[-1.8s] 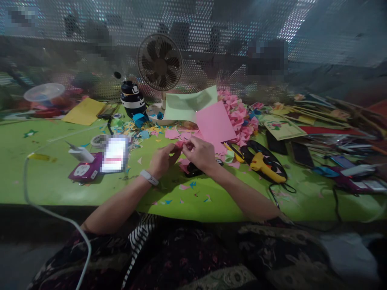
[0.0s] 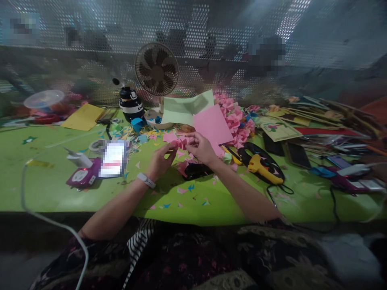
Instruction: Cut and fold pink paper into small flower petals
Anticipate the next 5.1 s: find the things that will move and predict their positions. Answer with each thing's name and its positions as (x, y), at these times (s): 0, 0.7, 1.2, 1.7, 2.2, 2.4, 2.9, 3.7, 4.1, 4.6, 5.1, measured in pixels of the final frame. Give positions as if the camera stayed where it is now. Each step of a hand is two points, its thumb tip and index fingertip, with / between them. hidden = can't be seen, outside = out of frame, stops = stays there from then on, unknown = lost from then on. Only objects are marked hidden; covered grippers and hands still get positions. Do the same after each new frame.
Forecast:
small pink paper flower: (183, 143) (203, 129) (243, 104) hidden hidden hidden hidden hidden hidden hidden hidden
small pink paper square: hidden hidden hidden hidden (169, 137) (170, 138) (172, 138) (177, 148) stops
left hand: (176, 150)/(178, 148) (174, 149)/(176, 146) (175, 151)/(178, 148) (167, 146)/(169, 143) (165, 146)/(167, 145) (166, 147)/(168, 146) (167, 149)/(171, 147) (181, 151)/(180, 149) (181, 152)/(179, 150) (180, 151)/(179, 152) (181, 152)/(179, 148)
right hand: (186, 146)/(185, 137) (208, 132)/(206, 123) (246, 107)/(245, 106) (202, 126)/(200, 126) (175, 140)/(175, 136) (171, 142)/(173, 138) (176, 138)/(177, 138) (182, 152)/(179, 151) (183, 150)/(184, 150) stops

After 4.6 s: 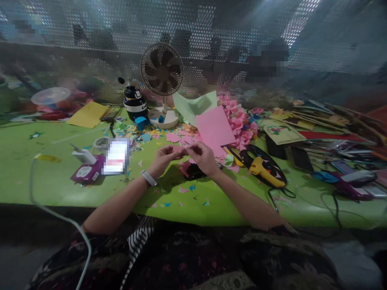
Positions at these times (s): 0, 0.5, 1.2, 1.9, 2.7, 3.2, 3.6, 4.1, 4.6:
left hand: (183, 151)/(181, 151) (183, 151)/(182, 148) (182, 149)/(179, 143) (183, 152)/(183, 145) (183, 152)/(182, 144) (181, 152)/(180, 144) (179, 145)/(182, 146) (177, 145)/(176, 149) (181, 154)/(180, 158)
right hand: (186, 149)/(188, 151) (186, 149)/(189, 151) (184, 150)/(190, 151) (184, 152)/(190, 155) (186, 153)/(191, 155) (188, 151)/(194, 153) (186, 148)/(187, 150) (187, 153)/(184, 144) (184, 157)/(181, 156)

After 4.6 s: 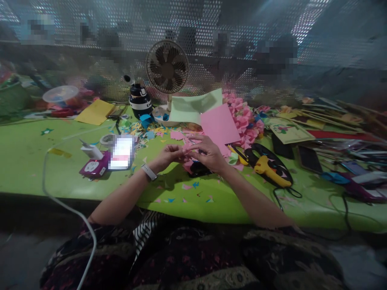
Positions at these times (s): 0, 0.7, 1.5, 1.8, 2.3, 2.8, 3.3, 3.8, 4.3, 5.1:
small pink paper square: (187, 151) (188, 150) (192, 149) (190, 151) (189, 150) (190, 152) (188, 152) (177, 153) stops
left hand: (186, 151)/(184, 155) (190, 153)/(192, 155) (190, 153)/(193, 156) (191, 154)/(192, 156) (192, 155)/(191, 158) (193, 157)/(189, 162) (190, 154)/(185, 159) (180, 152)/(175, 156) (178, 154)/(171, 158) (178, 149)/(172, 155)
right hand: (188, 154)/(186, 153) (189, 149)/(191, 149) (192, 145)/(194, 146) (190, 147)/(193, 150) (190, 146)/(193, 151) (190, 150)/(196, 157) (189, 148)/(193, 155) (216, 139)/(214, 139) (234, 165)/(235, 169) (234, 158)/(230, 148)

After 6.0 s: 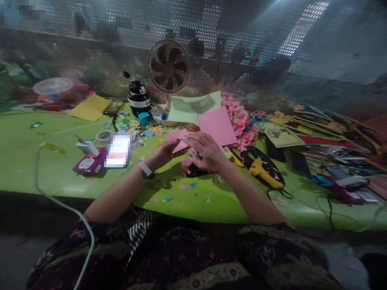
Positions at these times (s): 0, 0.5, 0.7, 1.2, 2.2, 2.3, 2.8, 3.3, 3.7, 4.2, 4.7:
pink paper strip: (180, 143) (186, 154) (185, 154) (189, 148) (186, 150) (187, 150) (189, 149) (194, 143) (185, 149) (207, 134) (211, 132)
left hand: (179, 141)/(182, 142) (187, 154)/(187, 157) (188, 152)/(189, 154) (189, 154)/(193, 145) (190, 154)/(194, 149) (191, 154)/(194, 149) (190, 153)/(190, 150) (189, 152)/(188, 148) (191, 156)/(187, 146) (188, 148)/(188, 144) (191, 153)/(191, 140)
right hand: (191, 153)/(178, 143) (191, 163)/(182, 155) (191, 161)/(183, 159) (192, 150)/(195, 150) (193, 148)/(200, 144) (193, 148)/(199, 146) (191, 147)/(199, 152) (197, 142)/(202, 149) (193, 149)/(193, 153) (208, 136)/(207, 138) (214, 130)/(214, 135)

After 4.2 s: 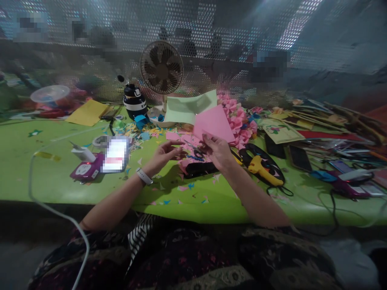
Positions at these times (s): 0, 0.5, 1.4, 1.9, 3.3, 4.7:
pink paper strip: (202, 135) (206, 131) (183, 144) (185, 148) (189, 151) (186, 154)
left hand: (183, 149)/(184, 145) (186, 154)/(187, 141) (172, 138)/(173, 140) (183, 147)/(181, 150) (185, 154)/(189, 154) (189, 158)/(190, 161)
right hand: (203, 136)/(202, 138) (208, 130)/(209, 135) (183, 153)/(189, 157) (181, 156)/(185, 160) (186, 150)/(189, 152) (188, 150)/(190, 154)

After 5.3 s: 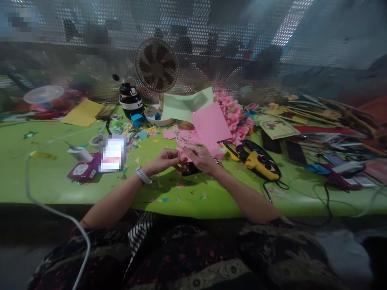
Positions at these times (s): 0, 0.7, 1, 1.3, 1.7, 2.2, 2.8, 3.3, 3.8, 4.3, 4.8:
pink paper strip: (182, 155) (167, 138) (172, 144) (172, 144) (171, 144) (174, 143) stops
left hand: (187, 159)/(185, 164) (170, 137)/(166, 139) (175, 142)/(172, 143) (174, 141)/(174, 141) (174, 142)/(172, 143) (173, 139)/(172, 142) (177, 143)/(177, 145) stops
right hand: (183, 148)/(191, 157) (197, 147)/(200, 148) (198, 153)/(201, 146) (202, 154)/(204, 150) (201, 151)/(204, 149) (186, 149)/(196, 149) (185, 152)/(194, 154) stops

